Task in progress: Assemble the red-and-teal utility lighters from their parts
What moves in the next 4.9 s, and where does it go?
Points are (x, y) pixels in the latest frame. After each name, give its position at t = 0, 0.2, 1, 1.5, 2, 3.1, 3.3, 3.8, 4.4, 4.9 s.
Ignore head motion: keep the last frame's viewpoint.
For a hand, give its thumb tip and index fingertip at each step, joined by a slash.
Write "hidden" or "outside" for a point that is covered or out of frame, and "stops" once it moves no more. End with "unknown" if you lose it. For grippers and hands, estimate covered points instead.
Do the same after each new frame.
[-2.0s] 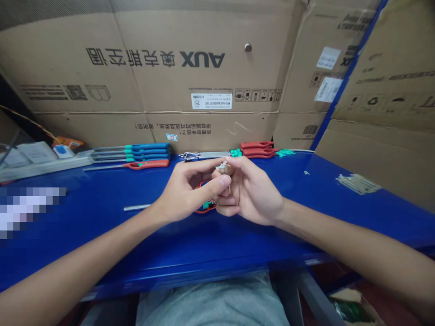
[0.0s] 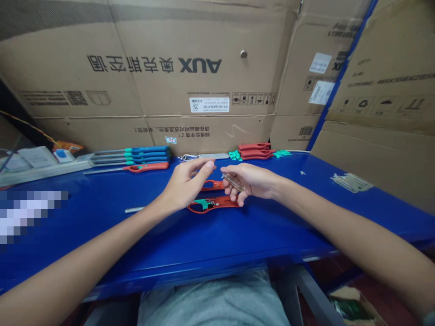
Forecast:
left hand: (217, 163)/(219, 162) (216, 162)/(218, 161) (201, 147)/(204, 147) (214, 157)/(222, 168) (216, 161)/(223, 172) (218, 163)/(223, 174) (218, 163)/(223, 174) (215, 167)/(215, 172) (212, 171)/(212, 173) (219, 175)/(220, 177)

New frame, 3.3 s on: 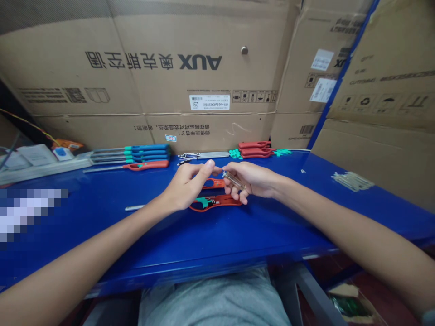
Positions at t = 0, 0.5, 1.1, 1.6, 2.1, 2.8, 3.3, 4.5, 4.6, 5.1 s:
clear lighter fuel tank: (235, 180) (234, 178) (234, 178) (236, 183) (239, 187) (237, 165) (235, 162) (233, 178) (232, 176) (229, 186)
left hand: (218, 161)/(223, 173) (215, 166)/(215, 170) (212, 169)/(212, 171) (219, 174)/(220, 176) (219, 177)/(221, 181) (218, 175)/(219, 178) (216, 171)/(217, 175) (210, 189)/(215, 190) (208, 192)/(213, 195) (215, 195)/(215, 200)
right hand: (223, 171)/(224, 183) (222, 167)/(226, 181) (223, 163)/(225, 179) (221, 172)/(226, 187) (223, 181)/(234, 194) (228, 152)/(233, 171) (229, 156)/(233, 169) (220, 167)/(222, 176) (221, 177)/(223, 176) (224, 188)/(221, 192)

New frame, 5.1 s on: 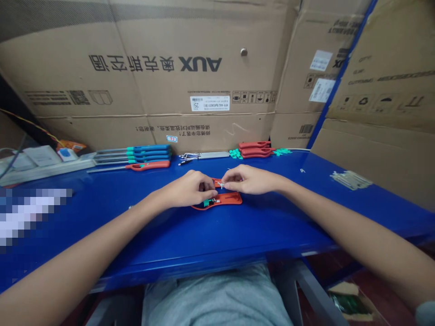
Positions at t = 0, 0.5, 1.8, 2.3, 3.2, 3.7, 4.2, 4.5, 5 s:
left hand: (216, 194)/(216, 199) (214, 195)/(216, 200) (208, 194)/(205, 201) (205, 194)/(199, 201) (209, 192)/(204, 198) (209, 191)/(205, 199) (210, 192)/(206, 199) stops

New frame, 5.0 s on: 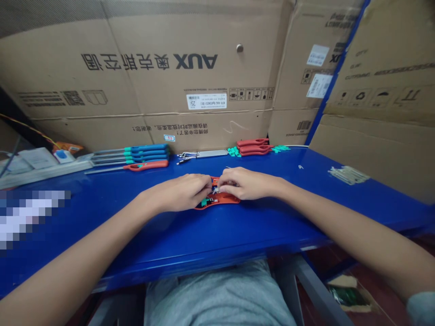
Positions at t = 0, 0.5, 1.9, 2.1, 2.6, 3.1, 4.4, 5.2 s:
left hand: (211, 190)/(207, 197) (211, 192)/(208, 198) (211, 192)/(207, 200) (212, 192)/(207, 200) (212, 192)/(208, 199) (212, 193)/(210, 200) (209, 194)/(208, 200) (209, 204)/(210, 198)

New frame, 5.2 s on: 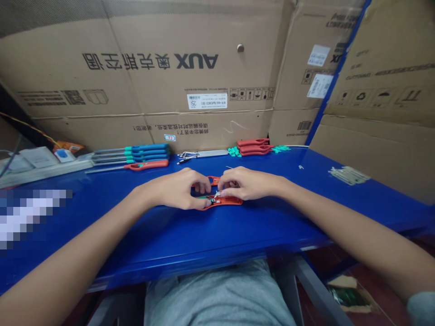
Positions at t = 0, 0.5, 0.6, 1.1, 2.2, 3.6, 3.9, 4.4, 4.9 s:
left hand: (209, 204)/(210, 198) (213, 211)/(211, 200) (212, 211)/(210, 201) (205, 199)/(207, 202) (201, 194)/(208, 200) (208, 208)/(209, 198) stops
right hand: (220, 196)/(221, 196) (220, 200)/(221, 199) (220, 200)/(220, 198) (220, 198)/(221, 199) (220, 197)/(221, 198) (227, 198)/(222, 199) (225, 198)/(222, 198) (229, 195)/(221, 197) (229, 195)/(231, 196)

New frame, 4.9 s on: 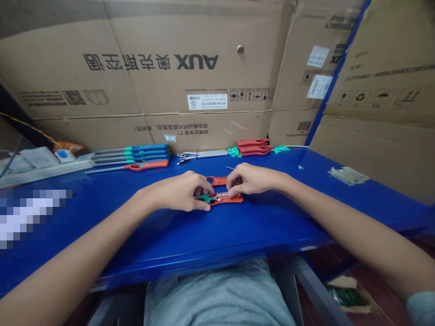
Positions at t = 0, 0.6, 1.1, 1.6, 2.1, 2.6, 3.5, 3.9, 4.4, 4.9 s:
right hand: (230, 195)/(231, 197) (235, 197)/(230, 196) (232, 194)/(231, 196) (234, 186)/(228, 189) (232, 190)/(233, 190) (229, 191)/(234, 192) (230, 193)/(234, 193) (230, 192)/(234, 193) (231, 193)/(234, 192) (233, 196)/(237, 193)

